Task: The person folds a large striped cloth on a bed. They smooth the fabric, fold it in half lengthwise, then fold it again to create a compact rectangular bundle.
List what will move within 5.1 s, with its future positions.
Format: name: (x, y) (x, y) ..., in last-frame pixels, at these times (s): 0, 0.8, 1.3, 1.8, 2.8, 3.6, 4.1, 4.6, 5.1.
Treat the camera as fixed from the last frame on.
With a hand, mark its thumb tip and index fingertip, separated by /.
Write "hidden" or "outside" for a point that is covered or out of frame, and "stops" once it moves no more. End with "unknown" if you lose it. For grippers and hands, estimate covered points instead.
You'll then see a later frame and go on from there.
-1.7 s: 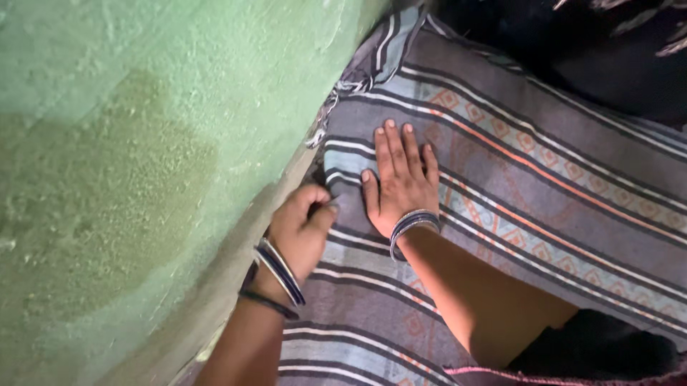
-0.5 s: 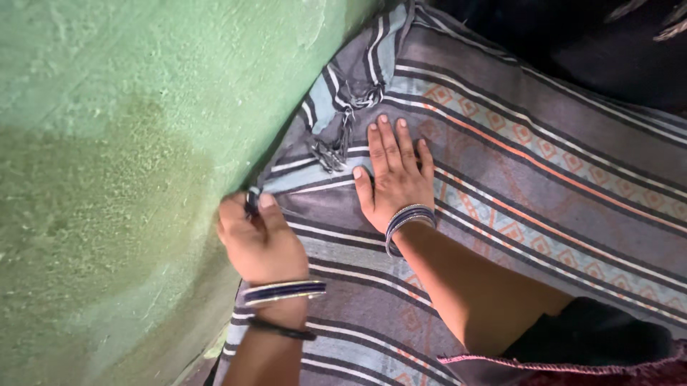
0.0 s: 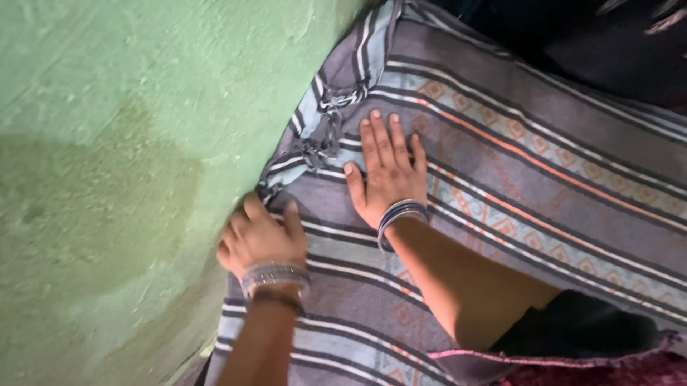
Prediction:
grey and blue striped cloth: (451, 214) (471, 232) (467, 229) (469, 207) (485, 203) (488, 204) (492, 202) (472, 196) (450, 199)
left hand: (297, 210)/(253, 197) (307, 219)/(272, 185) (307, 215)/(274, 184) (294, 204)/(275, 191) (332, 147)/(295, 150) (320, 156)/(293, 150) (317, 168)/(293, 154) (316, 165)/(293, 157) (293, 254)/(251, 227)
right hand: (351, 166)/(367, 120) (295, 178)/(286, 153) (287, 198)/(273, 175) (283, 167)/(301, 167) (324, 86)/(334, 65) (308, 124)/(309, 109) (305, 147)/(298, 121) (293, 140)/(308, 143) (297, 134)/(308, 136)

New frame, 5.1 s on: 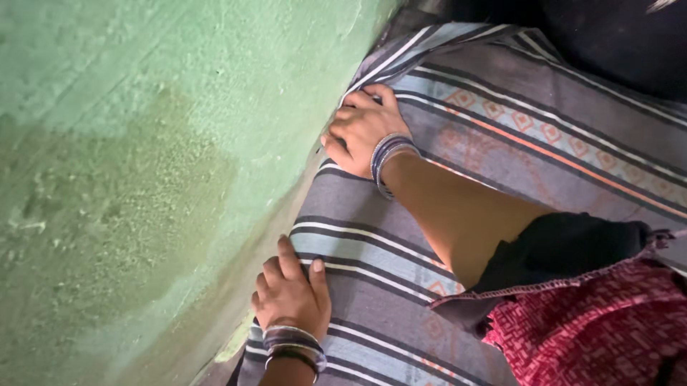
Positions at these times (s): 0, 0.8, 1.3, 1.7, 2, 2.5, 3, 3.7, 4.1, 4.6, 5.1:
grey and blue striped cloth: (478, 204) (459, 235) (458, 238) (463, 245) (460, 242) (455, 248) (453, 248) (448, 260) (418, 282) (404, 325) (419, 330)
left hand: (321, 254)/(283, 227) (289, 283)/(256, 238) (270, 275)/(249, 268) (225, 291)/(250, 275) (222, 348)/(200, 362) (263, 313)/(205, 306) (237, 315)/(207, 294) outside outside outside outside
right hand: (326, 140)/(336, 140) (278, 233)/(278, 198) (279, 235)/(280, 196) (274, 235)/(276, 196) (276, 233)/(279, 198) (271, 238)/(276, 205) (265, 253)/(275, 222) (259, 259)/(275, 219) (262, 258)/(276, 224) (264, 246)/(276, 221) (262, 306)/(261, 252)

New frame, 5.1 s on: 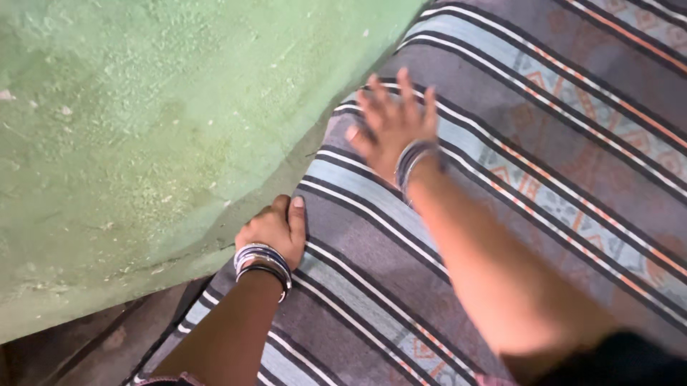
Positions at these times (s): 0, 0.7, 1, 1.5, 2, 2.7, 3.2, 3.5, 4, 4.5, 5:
grey and blue striped cloth: (483, 204) (615, 314) (554, 311) (530, 325) (538, 315) (552, 320) (506, 316) (497, 307) (494, 330) (492, 341) outside
left hand: (298, 203)/(289, 210) (363, 250)/(353, 223) (326, 309)/(315, 291) (317, 297)/(315, 290) (315, 280)/(313, 272) (317, 298)/(317, 293) (297, 355)/(282, 331) (292, 376)/(289, 341) (282, 363)/(280, 332) (274, 358)/(276, 337) outside
right hand: (351, 135)/(359, 98) (360, 299)/(373, 260) (349, 288)/(364, 252) (318, 299)/(329, 276) (312, 304)/(327, 279) (313, 303)/(327, 280) (316, 299)/(328, 277) (316, 298)/(328, 277) (344, 354)/(375, 343) (311, 385)/(329, 360) (315, 384)/(331, 358)

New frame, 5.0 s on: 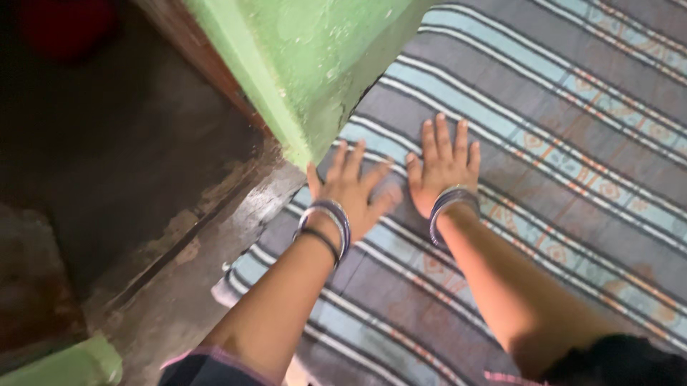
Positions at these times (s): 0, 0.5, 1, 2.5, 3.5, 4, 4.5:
left hand: (391, 202)/(383, 155) (335, 217)/(334, 184) (330, 210)/(322, 182) (416, 333)/(386, 283) outside/(588, 360) outside outside
right hand: (411, 157)/(430, 121) (354, 200)/(379, 162) (302, 276)/(318, 232) (412, 368)/(409, 319) outside outside outside

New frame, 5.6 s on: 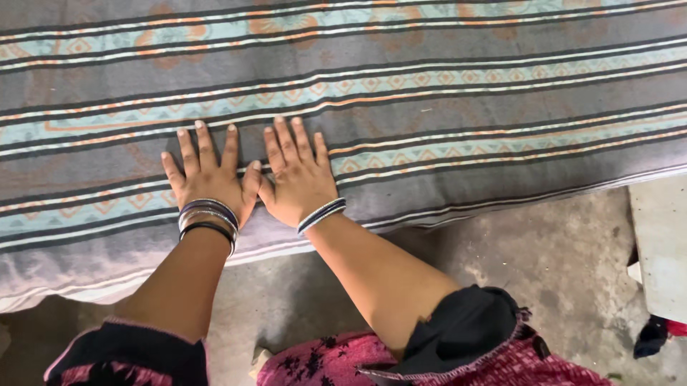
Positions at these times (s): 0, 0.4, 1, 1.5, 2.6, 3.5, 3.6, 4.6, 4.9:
left hand: (258, 165)/(232, 126) (428, 190)/(414, 158) (453, 138)/(441, 101) (465, 140)/(444, 100) (469, 131)/(445, 108) (559, 127)/(552, 94) (551, 130)/(548, 95) (560, 120)/(549, 89) (560, 119)/(549, 88)
right hand: (259, 172)/(272, 126) (432, 177)/(471, 138) (445, 121)/(466, 85) (494, 112)/(523, 85) (566, 121)/(601, 91) (572, 119)/(597, 92) (569, 115)/(592, 88) (576, 113)/(592, 83) (648, 83)/(679, 68)

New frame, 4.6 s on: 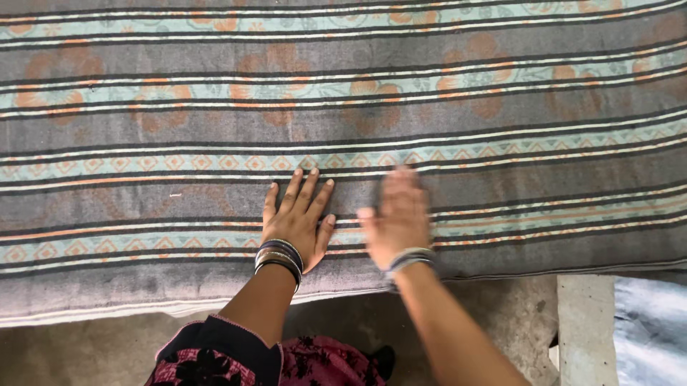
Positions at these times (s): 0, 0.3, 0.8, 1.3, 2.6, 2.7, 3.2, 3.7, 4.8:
left hand: (329, 217)/(329, 180) (330, 215)/(329, 179) (331, 219)/(330, 180) (327, 217)/(328, 180) (473, 215)/(467, 180) (473, 215)/(467, 178) (476, 211)/(467, 175) (460, 219)/(465, 175) (591, 212)/(577, 174)
right hand: (365, 207)/(396, 173) (449, 182)/(495, 167) (407, 203)/(436, 171) (335, 216)/(353, 176) (471, 206)/(496, 169) (470, 205)/(495, 168) (518, 206)/(549, 172) (452, 205)/(468, 165) (631, 193)/(674, 173)

